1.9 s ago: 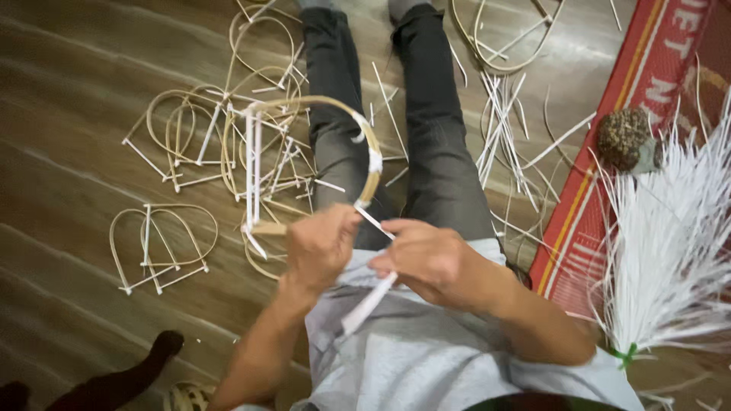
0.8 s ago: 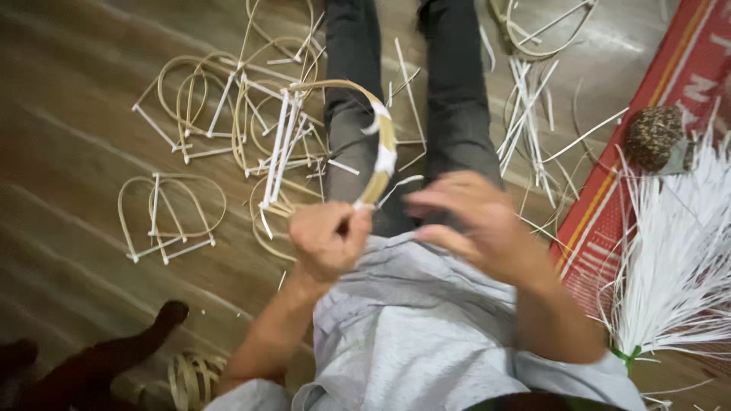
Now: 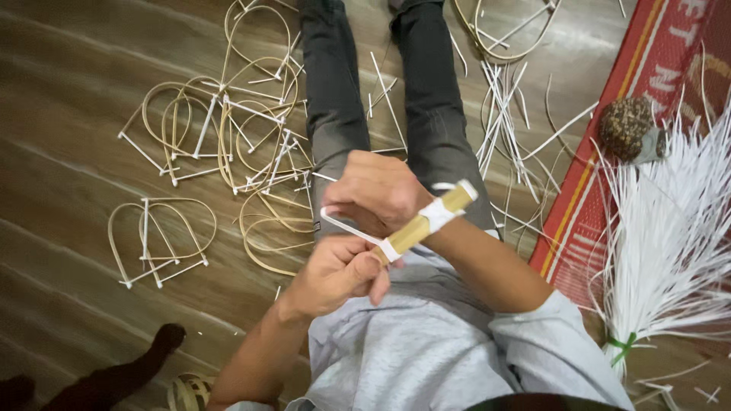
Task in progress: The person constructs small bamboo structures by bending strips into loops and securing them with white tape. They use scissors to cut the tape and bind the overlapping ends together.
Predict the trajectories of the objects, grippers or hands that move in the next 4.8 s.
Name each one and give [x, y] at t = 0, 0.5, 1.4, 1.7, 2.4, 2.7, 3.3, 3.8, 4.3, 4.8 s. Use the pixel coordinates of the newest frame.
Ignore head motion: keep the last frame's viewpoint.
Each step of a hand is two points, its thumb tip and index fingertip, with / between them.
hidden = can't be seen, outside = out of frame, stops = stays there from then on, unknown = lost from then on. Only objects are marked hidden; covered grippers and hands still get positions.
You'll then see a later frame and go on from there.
bamboo loop frame with white bindings: [423, 223] [351, 179] [358, 169] [332, 167] [398, 185] [432, 208] [317, 171] [282, 174] [314, 178] [332, 209]
white binding strip: [343, 226] [336, 227] [334, 232] [351, 215] [374, 203] [354, 209] [343, 215] [363, 260] [349, 230] [313, 231]
left hand: [379, 258]/[395, 270] [373, 233]/[379, 229] [332, 207]/[338, 225] [310, 199]/[318, 216] [368, 227]/[369, 234] [386, 239]/[400, 243] [334, 209]/[343, 203] [346, 224]/[342, 207] [332, 233]/[331, 236] [293, 230]/[310, 243]
right hand: [333, 208]/[338, 200] [402, 255]/[396, 224] [366, 231]/[367, 224] [384, 230]/[376, 226] [369, 195]/[364, 195] [346, 198]/[340, 189] [364, 251]/[356, 240] [337, 239]/[357, 233] [365, 231]/[369, 240] [321, 229]/[329, 239]

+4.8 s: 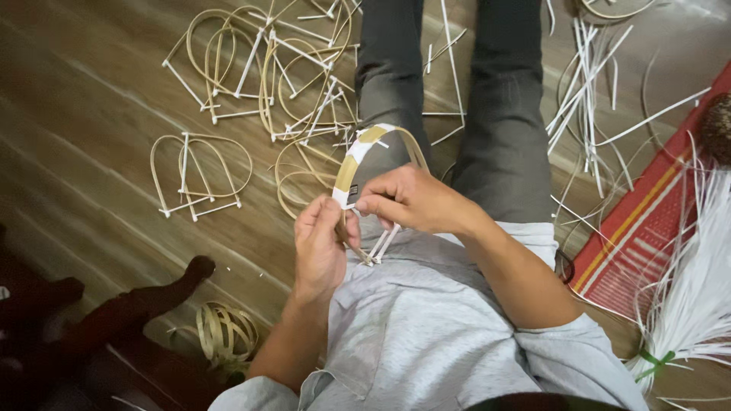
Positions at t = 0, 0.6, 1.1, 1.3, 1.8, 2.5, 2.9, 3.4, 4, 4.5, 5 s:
bamboo loop frame with white bindings: [375, 183] [376, 186] [365, 184] [362, 178] [375, 180] [347, 270] [338, 270] [343, 273] [338, 269] stops
white binding strip: [352, 207] [346, 201] [343, 197] [335, 197] [340, 185] [422, 229] [405, 211] [407, 229] [385, 221] [402, 211] [403, 217]
left hand: [329, 201]/[345, 217] [332, 201]/[337, 204] [338, 202]/[341, 207] [320, 198]/[335, 198] [328, 181]/[324, 177] [396, 208]/[402, 191] [389, 216]/[390, 192] [404, 231]/[406, 222] [393, 226]/[395, 218] [403, 218]/[401, 212] [405, 233]/[404, 226]
right hand: [361, 206]/[367, 216] [358, 205]/[360, 206] [354, 203]/[362, 214] [349, 199]/[354, 209] [351, 197]/[355, 201] [410, 207]/[395, 195] [414, 213]/[401, 205] [413, 216]/[400, 207] stops

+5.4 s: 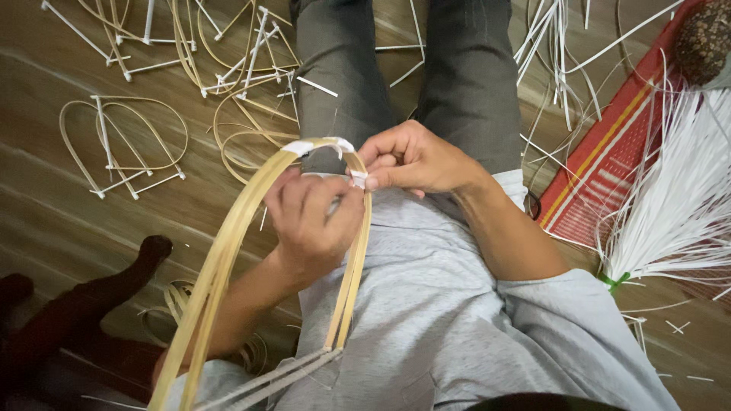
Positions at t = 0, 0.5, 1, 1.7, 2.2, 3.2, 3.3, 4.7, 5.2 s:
bamboo loop frame with white bindings: [278, 260] [275, 260] [273, 263] [272, 264] [263, 262] [281, 263] [279, 265] [319, 257] [291, 236]
white binding strip: [352, 186] [354, 185] [358, 189] [357, 186] [357, 183] [364, 186] [363, 198] [356, 179] [344, 155]
left hand: [360, 199]/[359, 193] [358, 200]/[354, 193] [361, 204]/[358, 198] [363, 201]/[359, 200] [361, 198]/[355, 196] [363, 189]/[357, 180] [352, 182]/[348, 179] [332, 197]/[333, 181] [318, 174]/[348, 175]
right hand: [368, 187]/[354, 177] [367, 187]/[354, 178] [368, 191]/[353, 180] [370, 192]/[353, 182] [368, 192]/[354, 183] [373, 195]/[359, 186] [368, 194]/[357, 186] [365, 186]/[338, 159] [374, 166]/[355, 115]

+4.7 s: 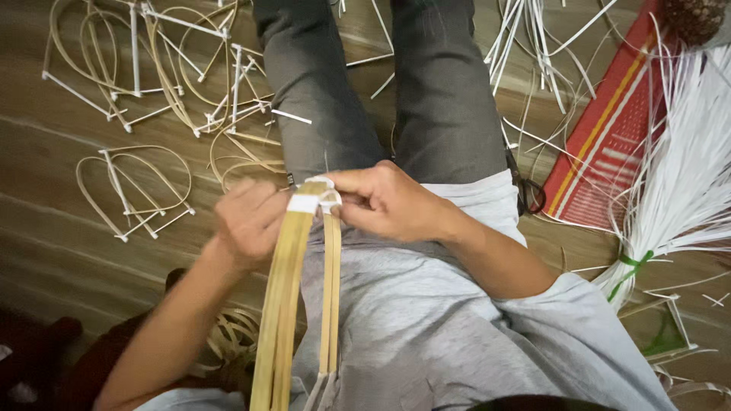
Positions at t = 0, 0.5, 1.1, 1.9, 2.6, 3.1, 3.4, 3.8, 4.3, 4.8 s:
bamboo loop frame with white bindings: [303, 280] [275, 263] [158, 136] [273, 175] [291, 179] [193, 244] hidden hidden hidden hidden
white binding strip: [329, 200] [315, 178] [186, 198] [253, 237] [266, 237] [181, 243] hidden hidden hidden hidden
black scissors: [521, 183] [521, 183] [456, 198] [336, 226] [326, 227] [413, 161] [507, 119] [561, 108] hidden hidden
pair of bamboo loops: [246, 160] [246, 160] [246, 160] [246, 160] [246, 160] [246, 160] [246, 160] [246, 160] [246, 160] [261, 186]
left hand: [309, 220]/[307, 205] [297, 198]/[329, 194] [193, 218]/[191, 207] [245, 261]/[254, 237] [260, 257]/[270, 241] [193, 263]/[199, 259] [324, 303]/[327, 308] [317, 283]/[317, 287] [248, 192]/[236, 194] [268, 244]/[263, 228]
right hand: [339, 205]/[308, 184] [340, 186]/[315, 141] [532, 192]/[537, 188] [352, 229]/[334, 199] [341, 229]/[332, 206] [383, 169]/[411, 174] [474, 140]/[484, 152] [530, 117]/[540, 131] [531, 146]/[534, 139] [547, 144]/[554, 139]

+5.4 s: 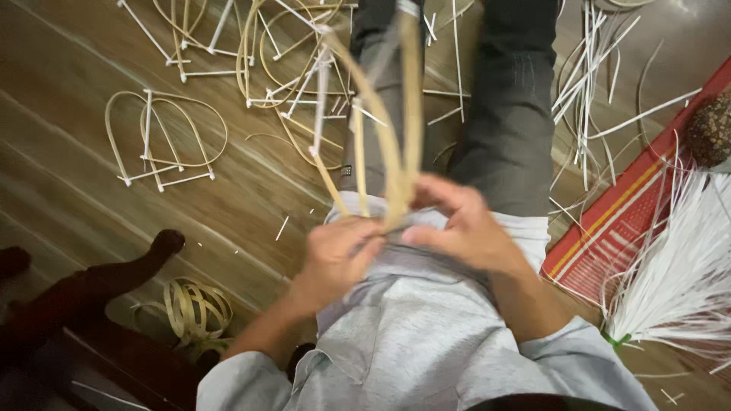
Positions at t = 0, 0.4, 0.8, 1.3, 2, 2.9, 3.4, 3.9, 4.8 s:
pair of bamboo loops: [368, 131] [416, 126] [412, 138] [335, 122] [199, 152] [571, 73] [501, 77] [481, 85] [454, 119]
single bamboo loop: [311, 148] [311, 148] [292, 128] [287, 140] [278, 125] [227, 126] [227, 126] hidden hidden
left hand: [382, 237]/[383, 221] [321, 188]/[323, 168] [313, 168]/[312, 165] [324, 228]/[322, 220] [253, 232]/[254, 224] [212, 17]/[209, 11] [303, 168]/[298, 168] [316, 111]/[314, 85] [434, 120]/[434, 128]
right hand: [417, 230]/[412, 178] [437, 222]/[430, 205] [437, 238]/[430, 223] [328, 215]/[322, 195] [315, 218]/[305, 185] [678, 38]/[683, 9] [581, 44]/[571, 31] [523, 56]/[513, 46] [480, 120]/[473, 102]

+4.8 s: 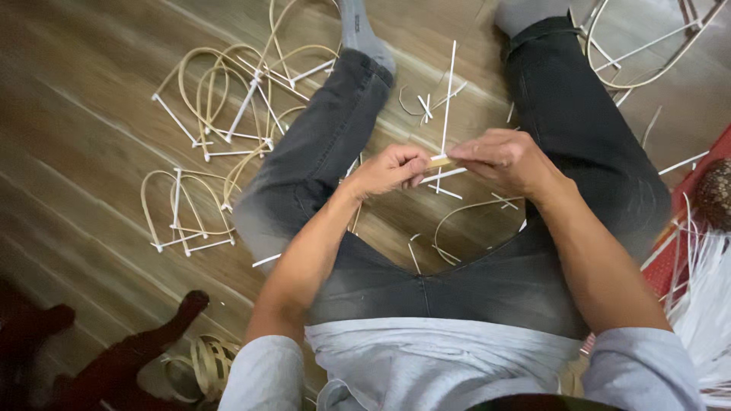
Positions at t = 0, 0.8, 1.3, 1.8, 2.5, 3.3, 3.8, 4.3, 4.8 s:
pair of bamboo loops: [440, 167] [443, 165] [449, 171] [448, 172] [451, 167] [442, 147] [441, 152] stops
left hand: [426, 168]/[428, 174] [430, 173]/[426, 186] [438, 182]/[435, 187] [438, 189]/[431, 199] [436, 188]/[431, 195] [433, 149]/[423, 161] [424, 149]/[417, 163] [426, 157]/[422, 166] [431, 165]/[424, 173]
right hand: [463, 167]/[452, 152] [461, 176]/[446, 164] [461, 187]/[454, 172] [465, 194]/[457, 178] [473, 189]/[462, 174] [462, 155]/[458, 137] [464, 160]/[462, 141] [455, 162]/[461, 171] [455, 166]/[462, 176]

